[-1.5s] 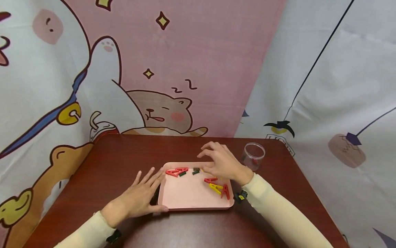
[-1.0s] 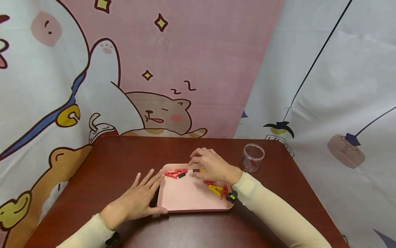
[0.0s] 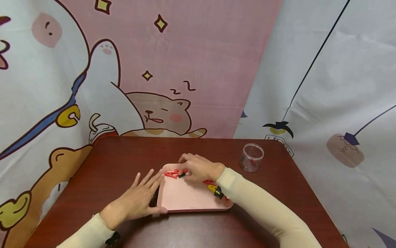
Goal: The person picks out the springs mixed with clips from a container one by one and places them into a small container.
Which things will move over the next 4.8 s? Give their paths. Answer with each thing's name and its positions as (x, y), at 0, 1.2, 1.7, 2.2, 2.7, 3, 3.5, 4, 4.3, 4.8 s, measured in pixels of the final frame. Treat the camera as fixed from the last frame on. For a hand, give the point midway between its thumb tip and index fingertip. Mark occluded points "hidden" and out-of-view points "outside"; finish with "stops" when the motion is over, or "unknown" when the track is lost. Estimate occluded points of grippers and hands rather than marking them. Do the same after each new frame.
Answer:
dark green spring: (181, 175) (184, 176) (185, 175) (189, 174) (193, 171) (196, 168) (203, 165) (214, 162) (220, 159) (227, 156)
right hand: (185, 178) (188, 180) (188, 178) (192, 177) (197, 173) (200, 171) (207, 167) (217, 164) (223, 162) (231, 159)

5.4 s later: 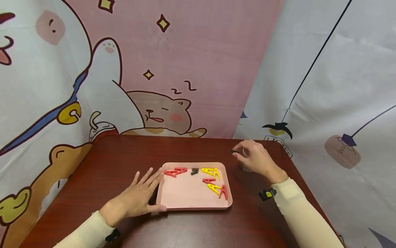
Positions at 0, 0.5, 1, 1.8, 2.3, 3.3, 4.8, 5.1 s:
dark green spring: (235, 152) (240, 148) (247, 145) (252, 147) (252, 147) hidden hidden hidden
right hand: (238, 153) (245, 150) (251, 148) (256, 149) (256, 149) (254, 147) (241, 151) (237, 153)

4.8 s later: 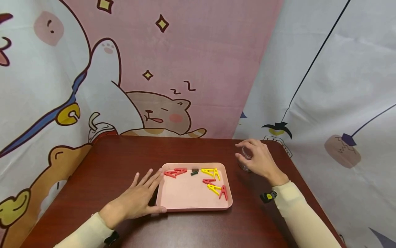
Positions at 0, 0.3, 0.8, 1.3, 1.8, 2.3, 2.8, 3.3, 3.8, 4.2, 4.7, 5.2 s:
right hand: (241, 151) (237, 154) (230, 156) (222, 158) (214, 163) (206, 166) (200, 172) (196, 176) stops

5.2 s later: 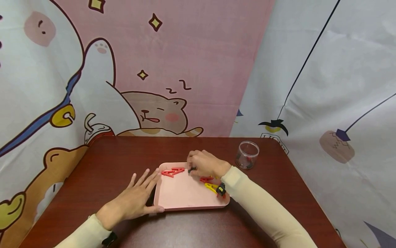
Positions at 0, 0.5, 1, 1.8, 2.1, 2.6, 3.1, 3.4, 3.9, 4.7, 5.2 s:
dark green spring: (191, 170) (191, 170) (191, 169) (192, 168) (195, 167) (199, 166) (201, 165) (204, 163) (208, 160) (220, 154) (226, 152)
right hand: (193, 174) (194, 172) (194, 171) (196, 169) (198, 169) (203, 169) (205, 167) (208, 167) (212, 163) (225, 156) (230, 154)

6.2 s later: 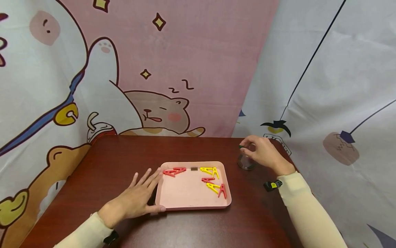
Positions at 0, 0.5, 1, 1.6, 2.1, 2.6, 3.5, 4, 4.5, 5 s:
right hand: (246, 149) (251, 148) (253, 149) (253, 146) (252, 146) (248, 146) (235, 152) (221, 157) (208, 164) (198, 170)

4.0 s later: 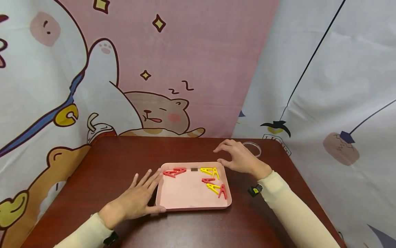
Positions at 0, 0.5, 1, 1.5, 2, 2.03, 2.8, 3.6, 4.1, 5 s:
right hand: (221, 158) (208, 164) (198, 170) (196, 173) (196, 173) (196, 173) (196, 173) (196, 172) (196, 171) (200, 171)

